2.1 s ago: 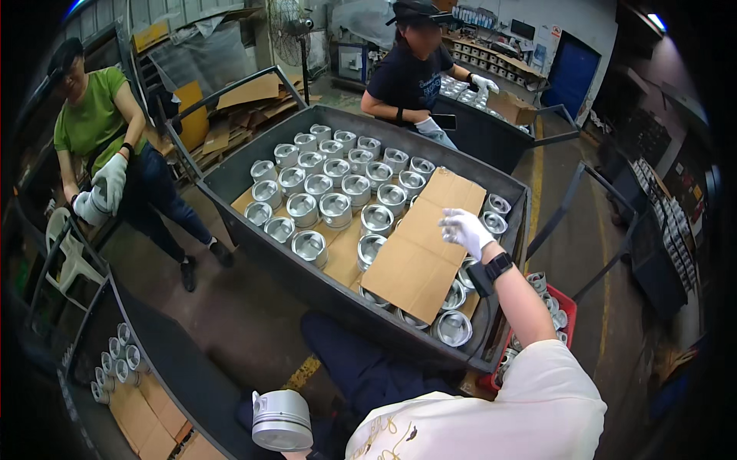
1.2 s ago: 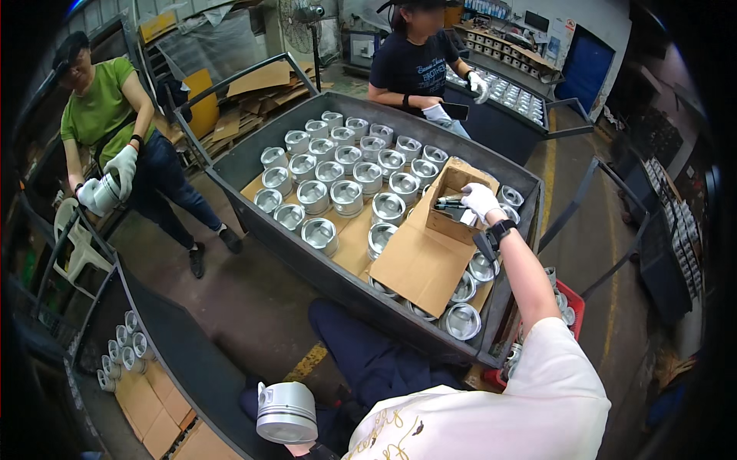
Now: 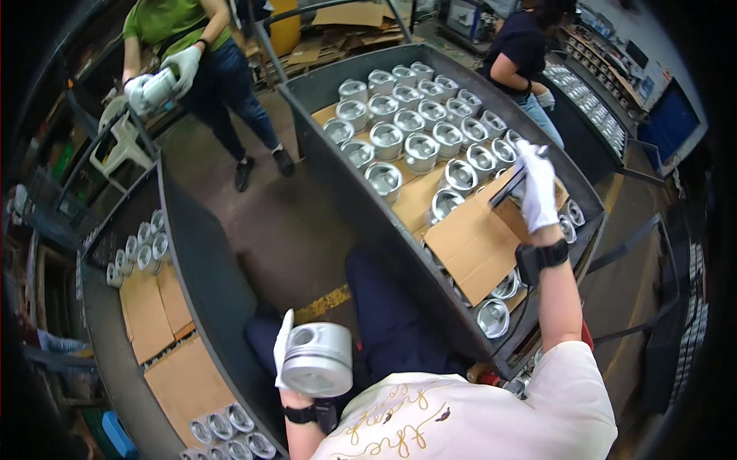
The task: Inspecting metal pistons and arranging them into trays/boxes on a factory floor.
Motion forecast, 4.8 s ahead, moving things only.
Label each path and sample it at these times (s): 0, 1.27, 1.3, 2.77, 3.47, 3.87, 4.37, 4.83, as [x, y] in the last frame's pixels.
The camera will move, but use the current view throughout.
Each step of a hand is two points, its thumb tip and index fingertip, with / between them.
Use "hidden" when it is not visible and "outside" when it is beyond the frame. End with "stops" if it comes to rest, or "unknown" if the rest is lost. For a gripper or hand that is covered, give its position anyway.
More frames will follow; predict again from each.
silver metal piston: [317, 359] [353, 365] [353, 366] [330, 371] [310, 346] [302, 352] [315, 347] [364, 370]
black marker pen: [511, 184] [328, 286] [327, 285] hidden hidden [354, 315] [371, 313] [401, 346]
left hand: [291, 319]/[307, 331] [339, 305]/[330, 326] [341, 306]/[328, 330] [283, 341]/[281, 325] [256, 311]/[264, 312] [248, 311]/[254, 333] [267, 311]/[275, 331] [345, 307]/[343, 324]
right hand: [520, 150]/[520, 161] [311, 272]/[317, 281] [311, 272]/[315, 280] [339, 305]/[337, 291] [377, 239]/[369, 227] [331, 325]/[333, 322] [329, 303]/[327, 301] [384, 353]/[387, 332]

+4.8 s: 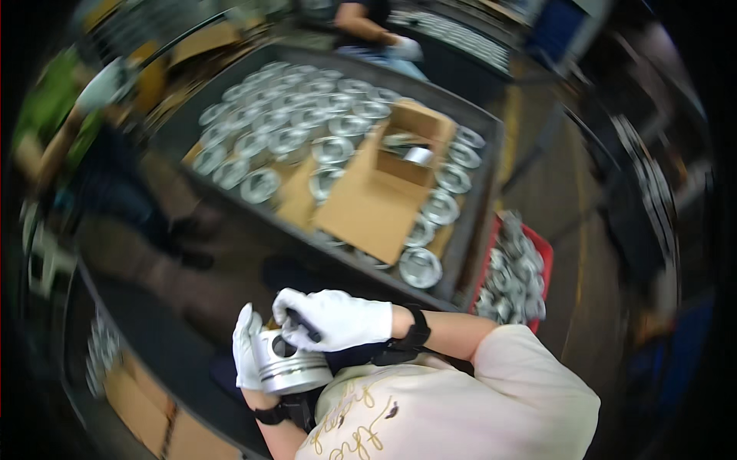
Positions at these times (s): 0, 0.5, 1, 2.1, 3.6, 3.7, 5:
silver metal piston: [293, 361] [497, 249] [491, 331] hidden hidden hidden hidden
black marker pen: [304, 325] [535, 266] hidden [304, 254] [408, 137] [404, 136] hidden
left hand: [254, 311]/[258, 327] [300, 259]/[313, 285] [242, 289]/[255, 297] [294, 297]/[286, 287] [265, 298]/[245, 284] [266, 299]/[251, 288] [302, 321]/[301, 323]
right hand: [295, 338]/[288, 318] [512, 259]/[526, 247] [498, 320]/[500, 318] [295, 246]/[299, 256] [399, 134]/[393, 143] [380, 153]/[375, 160] [290, 289]/[288, 283]

